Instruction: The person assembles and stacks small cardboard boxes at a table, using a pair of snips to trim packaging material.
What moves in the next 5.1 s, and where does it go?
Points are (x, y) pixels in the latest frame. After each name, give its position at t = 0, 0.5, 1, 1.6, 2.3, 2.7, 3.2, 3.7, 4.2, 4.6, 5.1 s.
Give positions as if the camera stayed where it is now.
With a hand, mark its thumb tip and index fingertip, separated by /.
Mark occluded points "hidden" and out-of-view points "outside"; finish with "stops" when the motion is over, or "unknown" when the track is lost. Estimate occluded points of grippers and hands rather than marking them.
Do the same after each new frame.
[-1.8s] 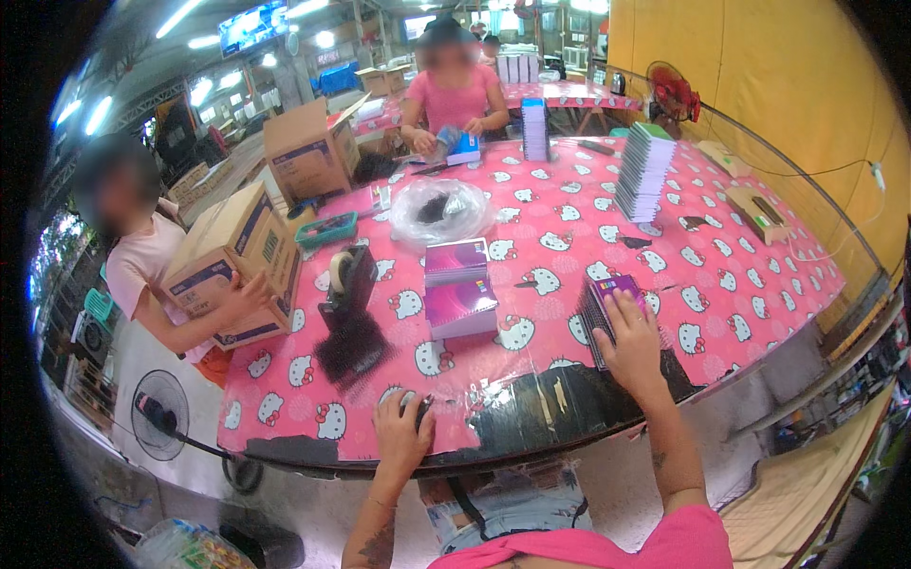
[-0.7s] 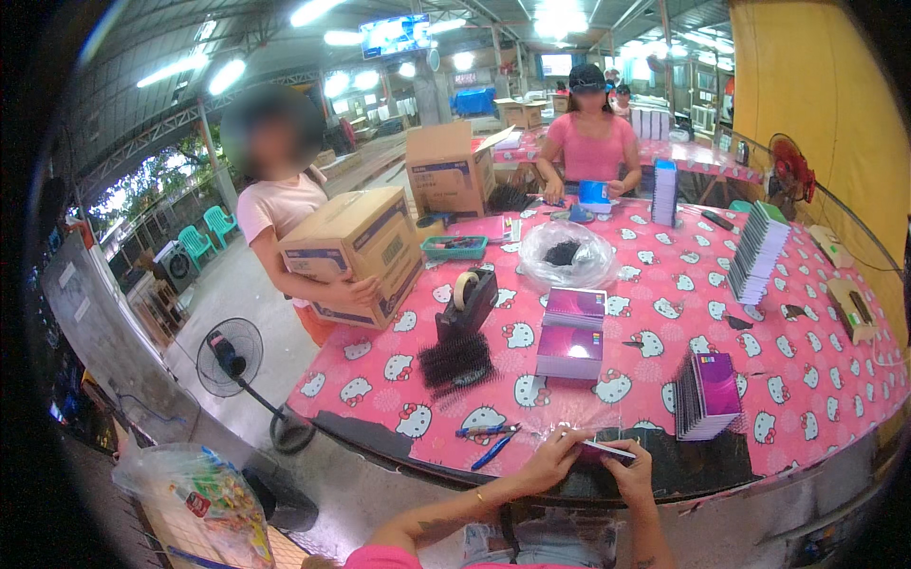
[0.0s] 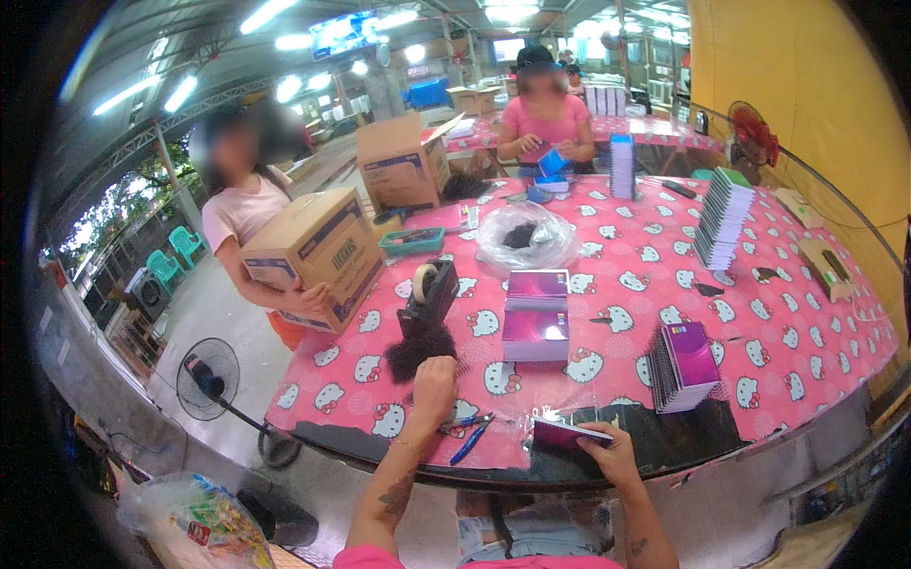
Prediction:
black spiral binding coil: (458, 371) (528, 417) (533, 419) (549, 427) (555, 431) (561, 425) (551, 415) (549, 419) (550, 418) stops
left hand: (454, 374)/(455, 361) (528, 430)/(529, 417) (534, 432)/(533, 416) (538, 436)/(542, 420) (543, 436)/(538, 421) (544, 443)/(536, 433) (543, 433)/(524, 430) (543, 435)/(526, 433) (543, 435)/(526, 432) (544, 434)/(527, 432) (547, 430)/(531, 427)
right hand: (579, 442)/(579, 428) (580, 441)/(579, 429) (583, 443)/(583, 432) (580, 446)/(578, 435) (578, 449)/(577, 437) (599, 466)/(624, 431) (573, 519)/(577, 504) (556, 518)/(557, 504) (506, 540)/(508, 531) (514, 526)/(516, 526) (510, 529)/(526, 526)

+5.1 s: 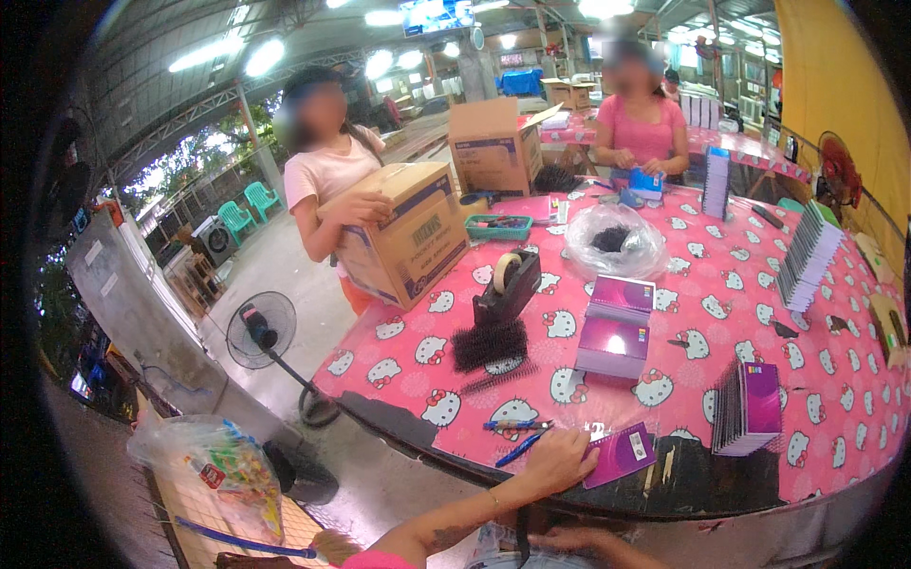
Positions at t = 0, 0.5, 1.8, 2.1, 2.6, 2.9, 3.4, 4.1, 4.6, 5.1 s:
purple notebook: (619, 454) (619, 454) (604, 454) (605, 455) (622, 457) (624, 471) (613, 474) (614, 477) (618, 476) (614, 487)
black spiral binding coil: (608, 435) (608, 435) (593, 436) (594, 437) (616, 443) (616, 467) (612, 462) (608, 468) (619, 459) hidden
left hand: (596, 450)/(580, 443) (599, 450)/(581, 445) (580, 453)/(563, 447) (585, 453)/(568, 446) (598, 466)/(589, 457) (600, 476)/(598, 465) (589, 466)/(593, 450) (592, 472)/(598, 443) (601, 496)/(595, 445) (613, 478)/(598, 416)
right hand: (529, 541)/(544, 539) (532, 541)/(539, 539) (569, 536)/(574, 519) (557, 528)/(556, 511) (613, 558)/(629, 510) (624, 481)/(635, 458) (618, 484)/(618, 466) (616, 486)/(613, 469) (615, 481)/(616, 462) (598, 489)/(598, 469)

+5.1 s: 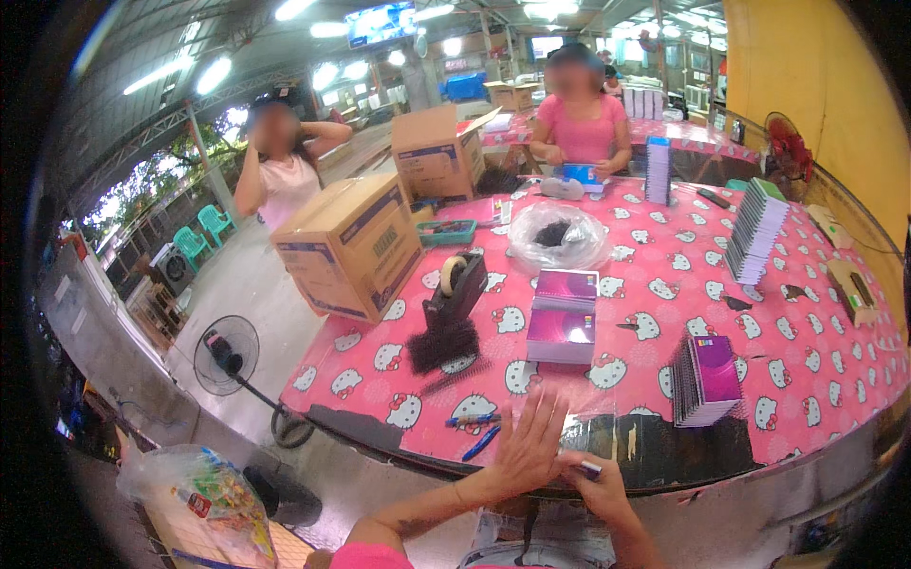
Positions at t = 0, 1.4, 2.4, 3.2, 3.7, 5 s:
blue-handled snips: (483, 438) (483, 438) (483, 438) (483, 438) (483, 438) (535, 438)
purple notebook: (582, 468) (573, 445) (570, 447) (567, 441) (572, 447) (578, 440)
left hand: (580, 460)/(556, 401) (566, 455)/(579, 442) (567, 447)/(572, 435) (564, 439)/(570, 431) (549, 436)/(544, 421) (538, 452)/(545, 435)
right hand: (567, 472)/(565, 452) (585, 467)/(586, 439) (569, 449)/(575, 434) (574, 438)/(578, 426) (578, 435)/(583, 424) (591, 445)/(592, 430)

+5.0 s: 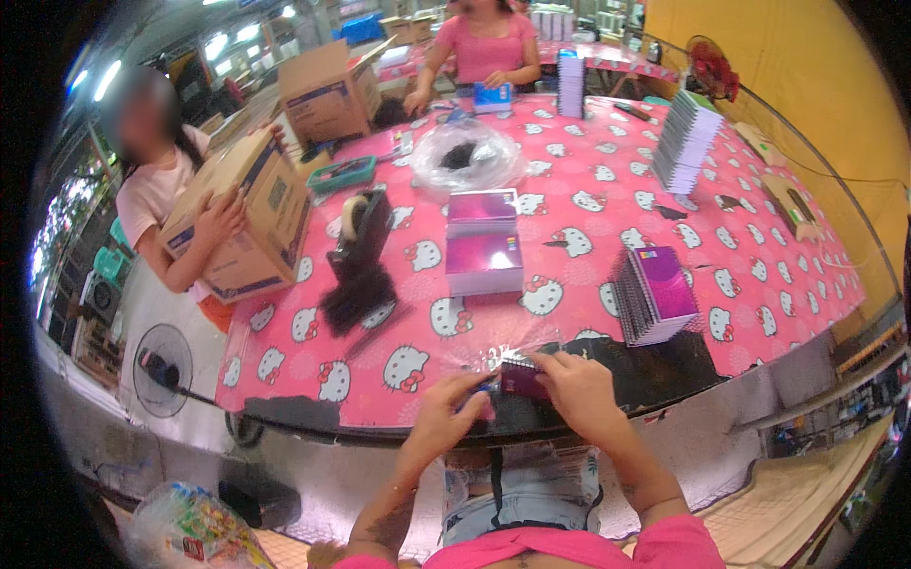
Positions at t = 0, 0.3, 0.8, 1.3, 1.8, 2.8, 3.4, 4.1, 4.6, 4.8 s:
blue-handled snips: (478, 385) (446, 379) (444, 383) (445, 381) (443, 382) (440, 406) stops
purple notebook: (527, 380) (680, 268) (657, 269) (657, 268) (651, 269) (667, 281) stops
purple notebook: (484, 255) (484, 255) (484, 255) (484, 255) (484, 255) (490, 254) (539, 374) (529, 377) (536, 420) (547, 546)
black spiral binding coil: (522, 364) (649, 284) (633, 274) (637, 273) (635, 268) (646, 284) stops
left hand: (485, 399)/(488, 378) (451, 387)/(444, 367) (449, 390)/(440, 369) (452, 389)/(443, 369) (453, 387)/(444, 364) (480, 283)/(488, 266) (511, 373)/(509, 352) (412, 323)/(405, 317) (418, 328)/(410, 325) (418, 327)/(411, 323)
right hand: (542, 380)/(539, 365) (704, 274)/(705, 253) (653, 294)/(639, 293) (648, 290)/(641, 267) (639, 295)/(650, 243) (561, 365)/(583, 299) (542, 382)/(541, 367) (537, 386)/(535, 371) (570, 421)/(570, 403) (623, 513)/(606, 516)

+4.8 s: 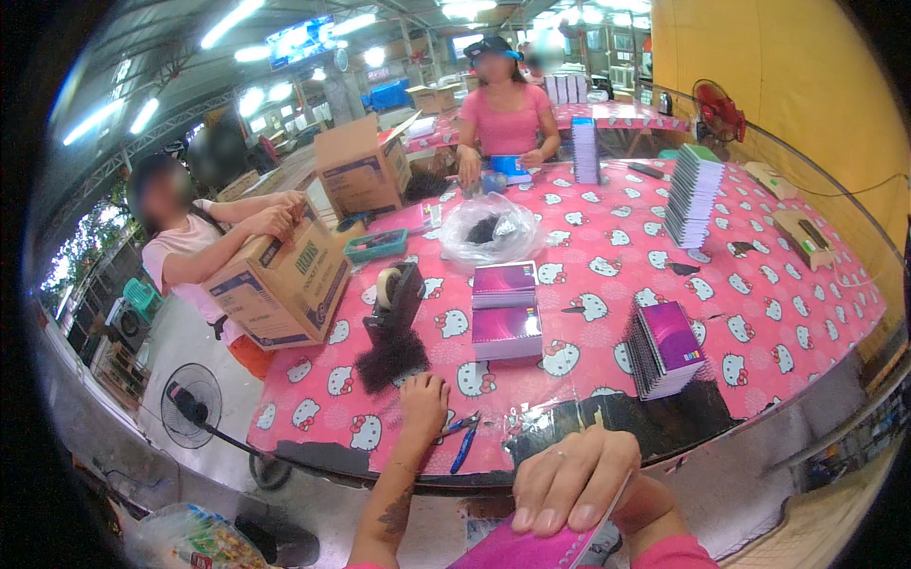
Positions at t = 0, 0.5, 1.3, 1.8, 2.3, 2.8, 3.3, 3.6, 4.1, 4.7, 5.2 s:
purple notebook: (530, 548) (531, 556) (548, 436) (548, 436) (551, 437) (550, 440) (552, 444) (556, 444) (555, 440) (554, 447) (562, 430)
black spiral binding coil: (441, 385) (442, 383) (500, 423) (510, 425) (531, 428) (540, 431) (543, 432) (549, 435) (549, 425) (554, 437) (563, 417)
left hand: (447, 388)/(441, 384) (444, 383)/(439, 380) (500, 433)/(497, 423) (503, 435)/(504, 420) (511, 437)/(514, 421) (526, 436)/(522, 420) (540, 440)/(509, 393) (551, 441)/(521, 390) (560, 487)/(543, 441) (553, 470)/(530, 423) (578, 497)/(570, 440)
right hand: (599, 527)/(579, 524) (602, 532)/(577, 550) (558, 441)/(554, 428) (559, 445)/(554, 431) (560, 446)/(556, 434) (557, 447)/(554, 434) (547, 449)/(545, 435) (544, 453)/(541, 437) (559, 445)/(556, 431) (541, 454)/(538, 438) (570, 442)/(566, 426)

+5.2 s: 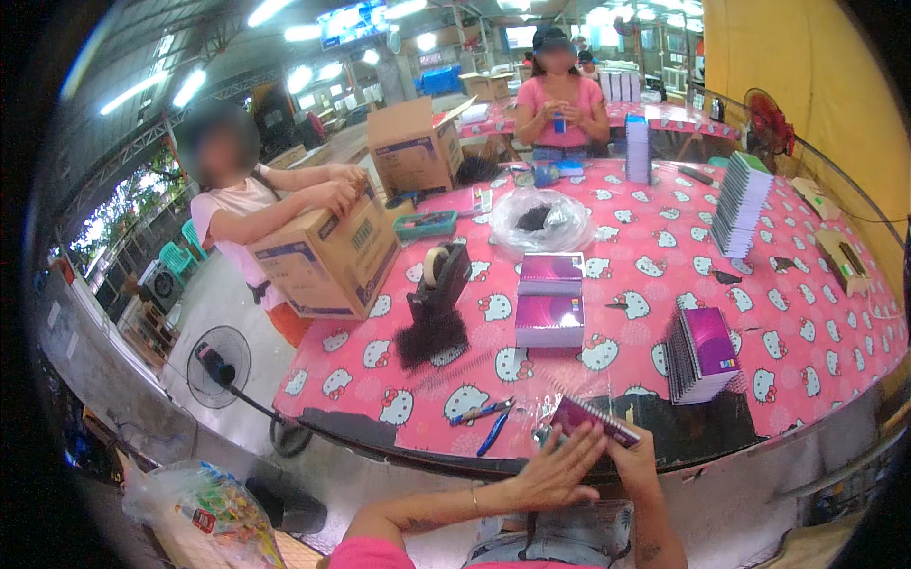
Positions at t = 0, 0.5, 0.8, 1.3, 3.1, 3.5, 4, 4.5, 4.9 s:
blue-handled snips: (494, 424) (494, 424) (494, 424) (494, 424) (545, 436) (545, 428) (507, 413) (504, 412) (499, 422)
purple notebook: (592, 424) (577, 414) (593, 433) (580, 423) (572, 424) (570, 424) (722, 333) (710, 340) (709, 333)
black spiral binding coil: (595, 411) (577, 395) (589, 409) (577, 414) (569, 407) (571, 409) (700, 340) (690, 343) (687, 335)
left hand: (598, 494)/(599, 435) (614, 465)/(611, 408) (588, 439)/(590, 409) (569, 424)/(573, 415) (536, 425)/(557, 432) (542, 437)/(551, 418) (509, 423)/(506, 400) (509, 417)/(504, 394) (544, 346)/(545, 323)
right hand: (598, 437)/(597, 421) (594, 437)/(593, 421) (579, 449)/(594, 405) (581, 427)/(586, 417) (575, 413)/(578, 403) (580, 418)/(583, 402) (735, 324)/(741, 309) (719, 336)/(737, 315) (689, 361)/(704, 331)

